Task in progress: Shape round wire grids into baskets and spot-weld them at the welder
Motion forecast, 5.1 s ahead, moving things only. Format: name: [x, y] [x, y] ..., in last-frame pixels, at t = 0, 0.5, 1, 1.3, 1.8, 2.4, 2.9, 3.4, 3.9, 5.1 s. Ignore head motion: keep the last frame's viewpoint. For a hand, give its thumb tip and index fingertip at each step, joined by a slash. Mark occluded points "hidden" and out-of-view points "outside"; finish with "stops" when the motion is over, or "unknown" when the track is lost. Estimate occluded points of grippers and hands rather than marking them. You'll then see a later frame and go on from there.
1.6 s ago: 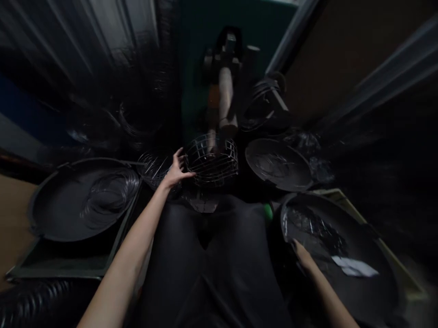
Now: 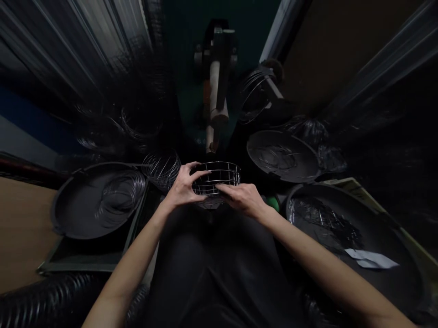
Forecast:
round wire grid basket: [216, 182] [214, 170] [212, 168] [209, 161] [211, 156] [204, 169] [213, 177] [215, 167] [213, 169] [211, 155]
left hand: [207, 194]/[210, 172] [205, 181]/[208, 159] [207, 175]/[207, 153] [206, 166]/[204, 146] [203, 158]/[197, 134] [190, 182]/[179, 154] [202, 187]/[207, 166] [205, 177]/[208, 155] [205, 174]/[206, 152] [187, 169]/[174, 147]
right hand: [222, 194]/[216, 185] [220, 177]/[213, 171] [221, 171]/[216, 164] [224, 159]/[226, 159] [240, 152]/[236, 156] [250, 207]/[246, 199] [216, 187]/[211, 178] [219, 175]/[212, 169] [219, 170]/[216, 164] [287, 220]/[290, 224]

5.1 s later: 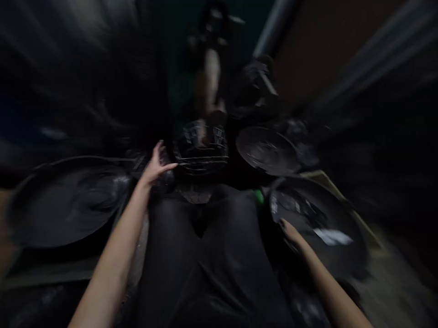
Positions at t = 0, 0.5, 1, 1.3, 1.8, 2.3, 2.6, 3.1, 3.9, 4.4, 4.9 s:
round wire grid basket: [201, 149] [199, 145] [198, 142] [196, 167] [199, 172] [202, 163] [203, 162] [198, 155] [194, 156] [197, 159] [200, 153]
short wire piece: hidden hidden hidden [250, 178] [202, 173] hidden hidden hidden hidden hidden hidden
right hand: [270, 209]/[272, 212] [295, 213]/[295, 214] [287, 206]/[289, 204] [256, 186]/[254, 184] [204, 182]/[198, 174] [207, 168]/[201, 163] [210, 165]/[206, 159] [212, 151]/[216, 150] [242, 209]/[239, 205] [228, 196]/[228, 198] [233, 202]/[231, 201]

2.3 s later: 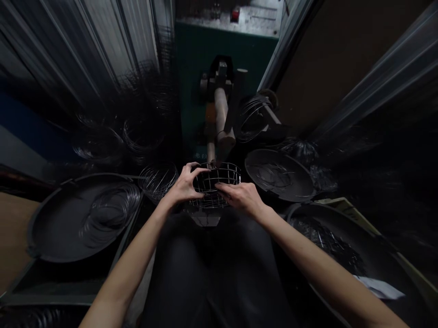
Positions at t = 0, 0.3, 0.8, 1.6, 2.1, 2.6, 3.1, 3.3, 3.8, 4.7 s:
round wire grid basket: [215, 186] [216, 186] [211, 178] [207, 179] [209, 182] [213, 176] [213, 176] [212, 172] [212, 201] [218, 193]
left hand: [205, 195]/[209, 172] [205, 193]/[209, 170] [205, 180]/[207, 159] [193, 191]/[179, 161] [192, 192]/[178, 169] [194, 186]/[181, 166] [195, 184]/[181, 165] [195, 185]/[181, 165] [201, 210]/[200, 185] [211, 203]/[211, 181]
right hand: [220, 192]/[214, 186] [223, 189]/[218, 182] [225, 175]/[228, 174] [257, 240]/[253, 235] [242, 224]/[242, 225] [247, 230]/[244, 229] [246, 231]/[244, 230] [247, 230]/[246, 230] [231, 219]/[230, 215] [232, 204]/[218, 194]

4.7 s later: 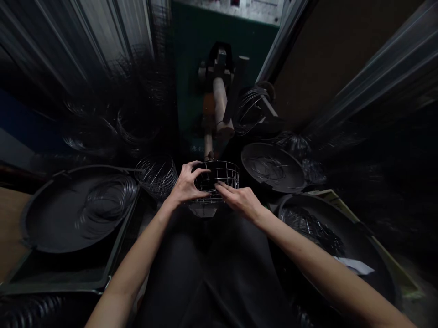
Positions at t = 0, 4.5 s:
round wire grid basket: [215, 183] [198, 243]
left hand: [208, 193]/[209, 172] [157, 252]/[154, 234]
right hand: [228, 193]/[215, 185] [241, 216]/[237, 212]

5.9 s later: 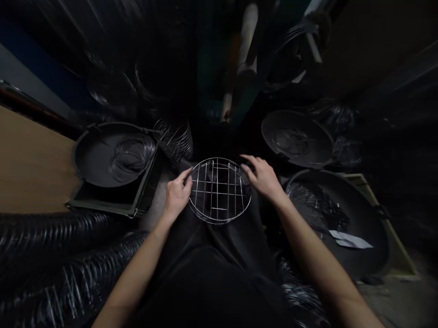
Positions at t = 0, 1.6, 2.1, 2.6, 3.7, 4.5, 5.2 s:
round wire grid basket: [219, 190] [226, 194] [226, 194] [226, 194] [219, 197] [227, 195] [222, 197]
thin wire ring: hidden hidden [138, 162] [97, 159] hidden hidden hidden
left hand: [192, 177]/[192, 169] [162, 166]/[162, 161] [148, 162]/[143, 162] [97, 162]/[97, 161] [207, 170]/[211, 164] [206, 172]/[210, 167] [202, 165]/[206, 162]

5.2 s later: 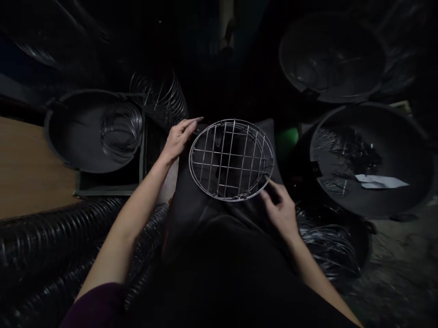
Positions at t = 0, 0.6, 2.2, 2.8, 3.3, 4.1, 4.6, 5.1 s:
round wire grid basket: [231, 160] [232, 155] [217, 154] [228, 144] [238, 135] [229, 107] [230, 70] [230, 61]
left hand: [201, 122]/[205, 117] [212, 129]/[216, 120] [213, 122]/[205, 115] unknown
right hand: [259, 186]/[262, 173] [273, 169]/[274, 154] [255, 186]/[276, 162] [335, 157]/[336, 158] [328, 155]/[329, 159] [238, 120]/[225, 112] [241, 76]/[229, 66] [241, 62]/[230, 53]

